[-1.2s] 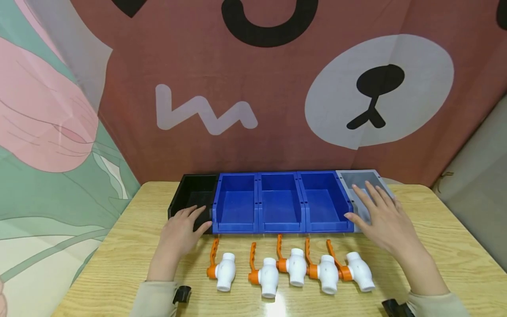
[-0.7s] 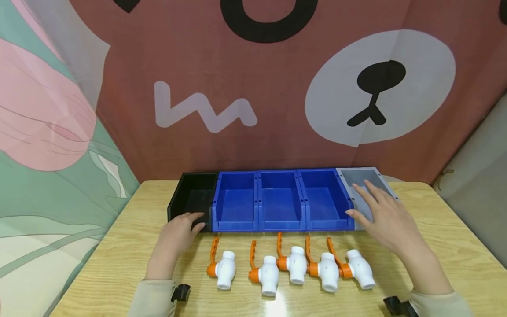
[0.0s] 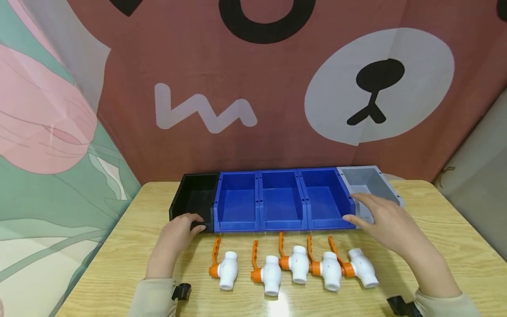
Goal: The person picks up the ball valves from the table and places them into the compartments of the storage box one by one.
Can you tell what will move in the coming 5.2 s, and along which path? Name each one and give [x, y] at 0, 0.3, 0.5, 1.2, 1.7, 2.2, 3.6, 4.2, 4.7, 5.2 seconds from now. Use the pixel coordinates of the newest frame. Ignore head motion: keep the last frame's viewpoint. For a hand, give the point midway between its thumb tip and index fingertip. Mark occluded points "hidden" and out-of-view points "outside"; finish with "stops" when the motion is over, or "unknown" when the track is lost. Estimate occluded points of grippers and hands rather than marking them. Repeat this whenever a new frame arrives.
white ball valve with orange handle: [361, 269] [361, 269] [361, 269] [361, 269] [361, 269] [361, 269] [362, 268] [373, 256] [383, 241] [388, 217]
right hand: [349, 206] [350, 209] [352, 212] [355, 239] [353, 254] [348, 267] [354, 279] [367, 267] [376, 251] [382, 226]

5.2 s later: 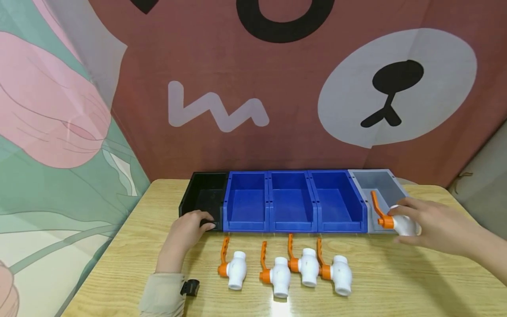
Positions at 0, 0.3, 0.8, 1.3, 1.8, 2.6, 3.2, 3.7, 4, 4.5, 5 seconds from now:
white ball valve with orange handle: [402, 223] [402, 213] [396, 205] [390, 202] [382, 203] [375, 207] stops
right hand: [395, 232] [395, 221] [388, 212] [383, 209] [376, 209] [372, 210] [372, 208] [374, 209] [378, 211] [379, 211] [377, 221]

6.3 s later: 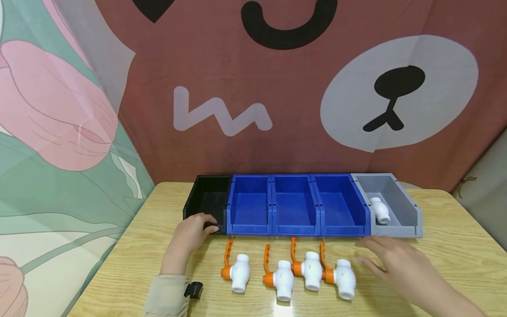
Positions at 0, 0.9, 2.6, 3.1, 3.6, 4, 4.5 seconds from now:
white ball valve with orange handle: [343, 278] [343, 278] [344, 280] [344, 279] [348, 268] [350, 255] [352, 239]
right hand: [360, 254] [341, 273] [334, 289] [335, 287] [343, 276] [345, 263] [347, 247]

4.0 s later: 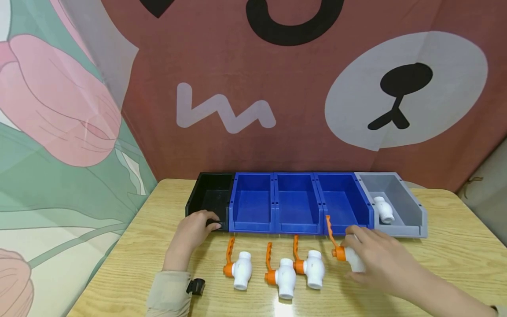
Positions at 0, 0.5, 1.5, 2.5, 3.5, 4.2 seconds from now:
white ball valve with orange handle: [353, 254] [355, 238] [354, 210] [343, 205] [337, 209] [338, 210]
right hand: [348, 263] [350, 246] [350, 219] [339, 212] [335, 216] [334, 216]

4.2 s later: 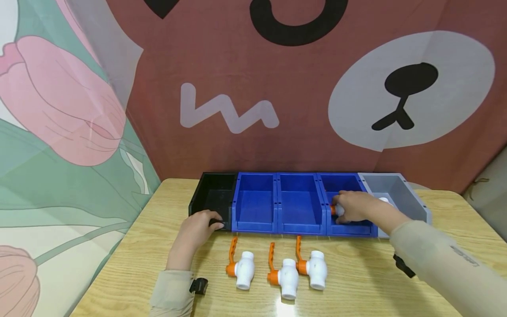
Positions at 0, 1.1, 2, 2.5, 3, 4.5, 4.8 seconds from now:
right hand: [337, 217] [338, 216] [329, 234] [322, 246] [314, 259] [308, 276] [308, 278]

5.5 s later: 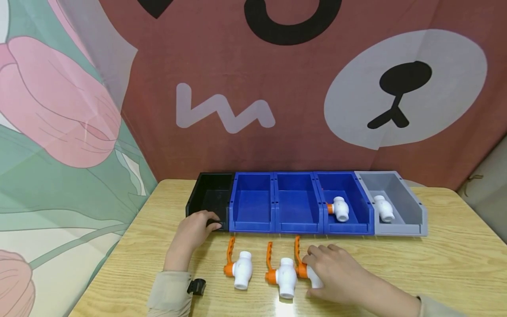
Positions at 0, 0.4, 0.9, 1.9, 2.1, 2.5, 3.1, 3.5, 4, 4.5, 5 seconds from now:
white ball valve with orange handle: [314, 273] [315, 271] [310, 263] [303, 237] [301, 231] [302, 217] [298, 201] [295, 200] [294, 204] [292, 208] [291, 209]
right hand: [308, 280] [308, 277] [304, 269] [297, 244] [297, 238] [298, 224] [293, 207] [290, 204] [290, 208] [288, 211] [289, 214]

